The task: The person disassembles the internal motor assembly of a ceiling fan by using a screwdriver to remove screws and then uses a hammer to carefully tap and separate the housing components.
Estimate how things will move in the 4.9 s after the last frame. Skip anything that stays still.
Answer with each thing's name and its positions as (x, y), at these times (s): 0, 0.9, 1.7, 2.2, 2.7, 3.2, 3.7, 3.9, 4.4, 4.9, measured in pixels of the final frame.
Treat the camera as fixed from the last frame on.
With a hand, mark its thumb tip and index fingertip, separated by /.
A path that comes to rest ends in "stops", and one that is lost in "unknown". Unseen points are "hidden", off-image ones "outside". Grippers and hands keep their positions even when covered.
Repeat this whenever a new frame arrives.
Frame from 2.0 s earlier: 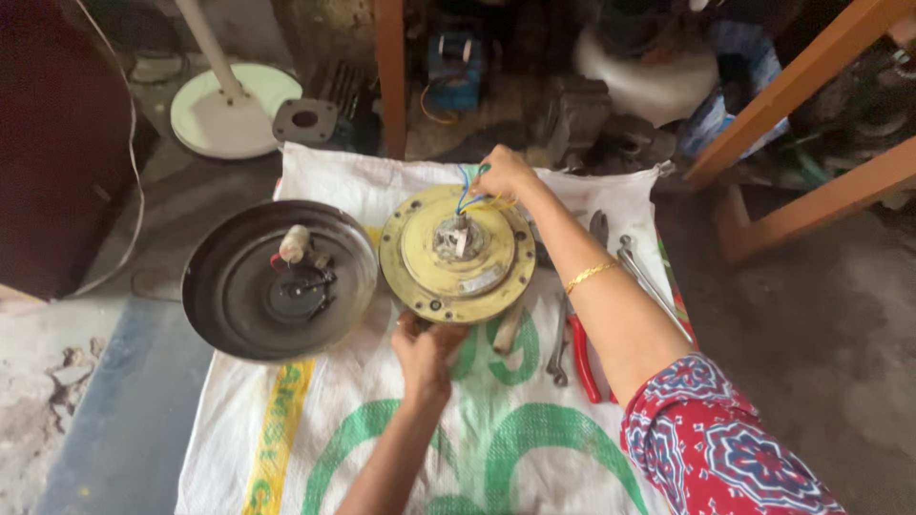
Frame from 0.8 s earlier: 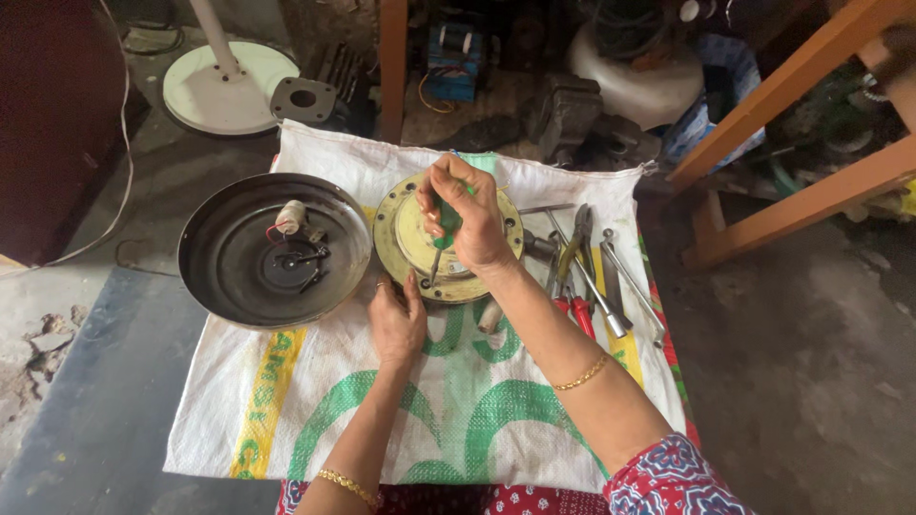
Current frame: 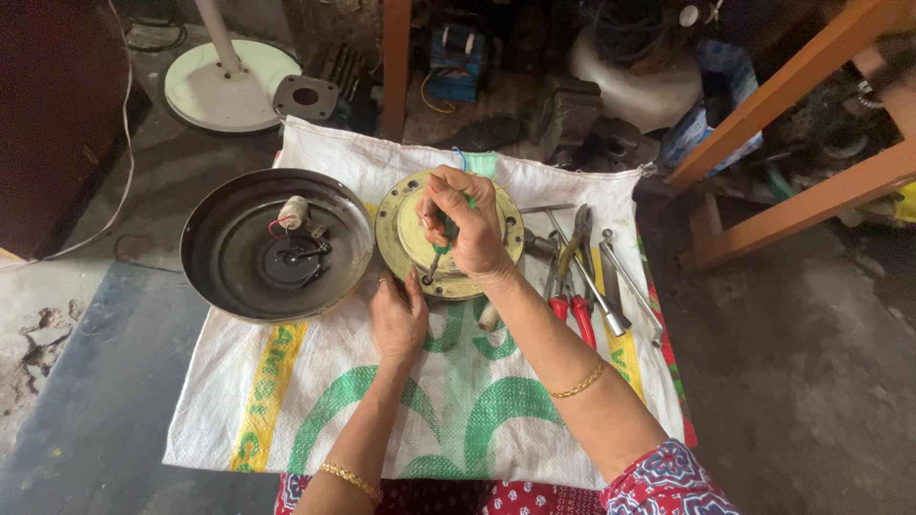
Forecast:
left hand: (414, 271)/(403, 283) (413, 270)/(400, 283) (414, 270)/(401, 283) (412, 271)/(400, 282) (413, 271)/(400, 278) (414, 272)/(401, 281) (415, 272)/(402, 282) (414, 271)/(401, 280) (409, 272)/(401, 273) (439, 296)/(427, 279)
right hand: (437, 179)/(435, 214) (423, 187)/(426, 221) (400, 218)/(438, 201) (430, 223)/(441, 206) (431, 239)/(405, 214) (424, 263)/(401, 219) (417, 243)/(434, 201) (439, 236)/(427, 217) (445, 248)/(420, 228) (443, 245)/(421, 208)

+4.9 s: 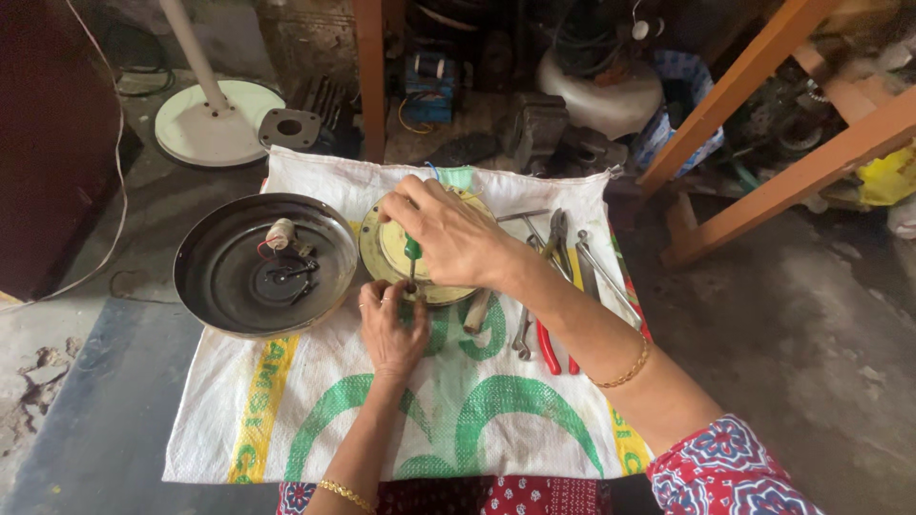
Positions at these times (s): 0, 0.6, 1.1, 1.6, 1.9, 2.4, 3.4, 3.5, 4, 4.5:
green-handled screwdriver: (412, 250) (419, 260) (415, 264) (418, 262) (417, 261) (413, 262) (417, 249) (415, 247) (441, 247) (512, 253)
left hand: (420, 298)/(406, 284) (416, 288)/(404, 282) (415, 286)/(406, 282) (418, 289)/(407, 286) (415, 291)/(405, 286) (415, 290)/(406, 286) (414, 290)/(405, 287) (414, 290)/(405, 286) (414, 290)/(407, 283) (401, 291)/(396, 283)
right hand: (411, 246)/(386, 213) (404, 248)/(423, 207) (402, 249)/(418, 214) (409, 246)/(413, 222) (398, 248)/(420, 207) (398, 248)/(409, 219) (416, 236)/(409, 219) (419, 243)/(402, 224) (453, 241)/(443, 221) (511, 246)/(521, 253)

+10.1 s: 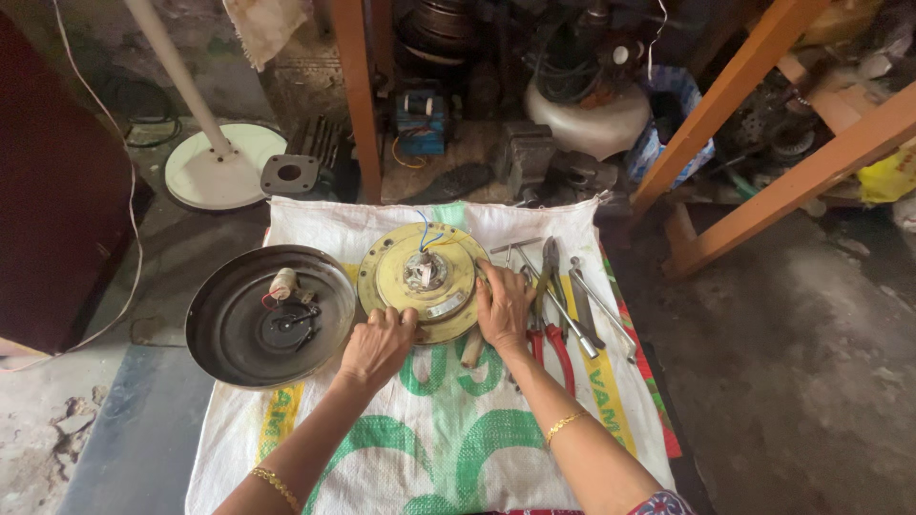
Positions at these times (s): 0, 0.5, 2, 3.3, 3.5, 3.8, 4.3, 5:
green-handled screwdriver: hidden hidden hidden (489, 306) (489, 306) (508, 301) (480, 310) (484, 310)
left hand: (399, 332)/(397, 324) (403, 329)/(398, 326) (405, 331)/(406, 322) (437, 290)/(390, 265) (435, 283)/(397, 266) (447, 283)/(410, 266) (450, 284)/(422, 261) (428, 297)/(411, 258)
right hand: (477, 280)/(481, 260) (478, 280)/(483, 259) (479, 281)/(484, 260) (482, 324)/(500, 298) (475, 329)/(501, 297) (499, 311)/(515, 291) (480, 328)/(490, 310) (505, 321)/(493, 318)

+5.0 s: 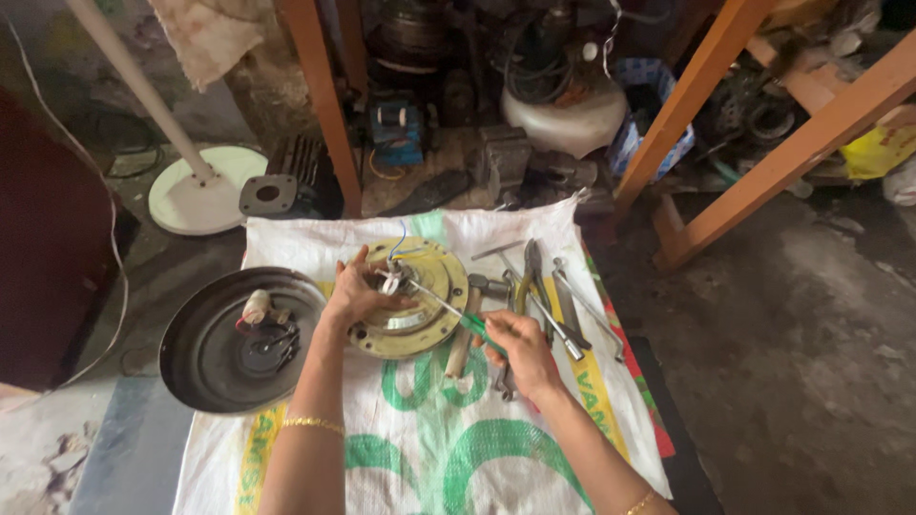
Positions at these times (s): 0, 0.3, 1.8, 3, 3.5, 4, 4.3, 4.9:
green-handled screwdriver: (464, 318) (465, 313) (462, 301) (465, 291) (465, 298) (462, 296) stops
left hand: (410, 306)/(392, 268) (424, 293)/(397, 256) (409, 278)/(397, 270) stops
right hand: (485, 327)/(474, 325) (477, 332)/(474, 322) (475, 313)/(469, 300) (477, 296)/(488, 294) (477, 293)/(482, 305) (466, 306)/(478, 289) (476, 293)/(481, 287) (470, 292)/(482, 293)

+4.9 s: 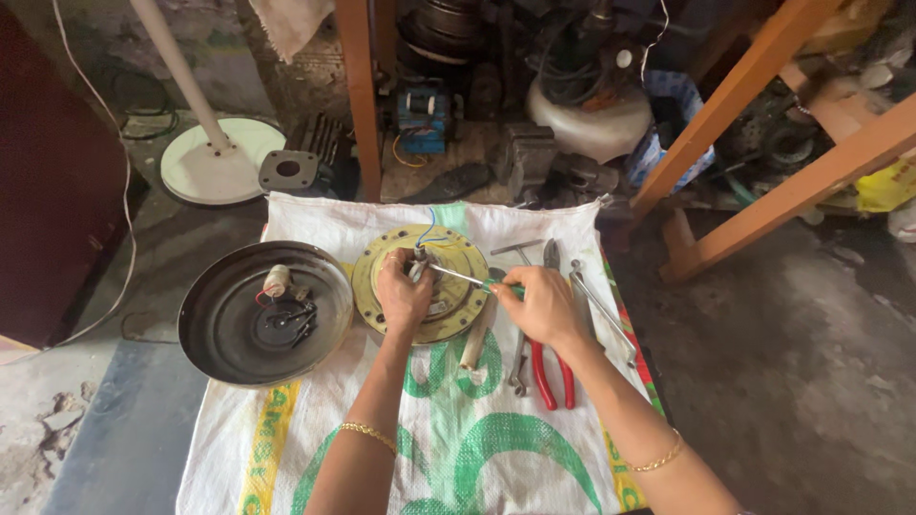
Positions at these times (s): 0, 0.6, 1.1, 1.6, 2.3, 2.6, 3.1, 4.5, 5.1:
right hand: (492, 287)/(502, 289) (494, 300)/(502, 300) (484, 299)/(498, 305) (487, 297)/(489, 282) (487, 312)/(495, 301) (488, 314)/(495, 300) (495, 306)/(500, 298) (486, 312)/(488, 287) (486, 308)/(493, 292)

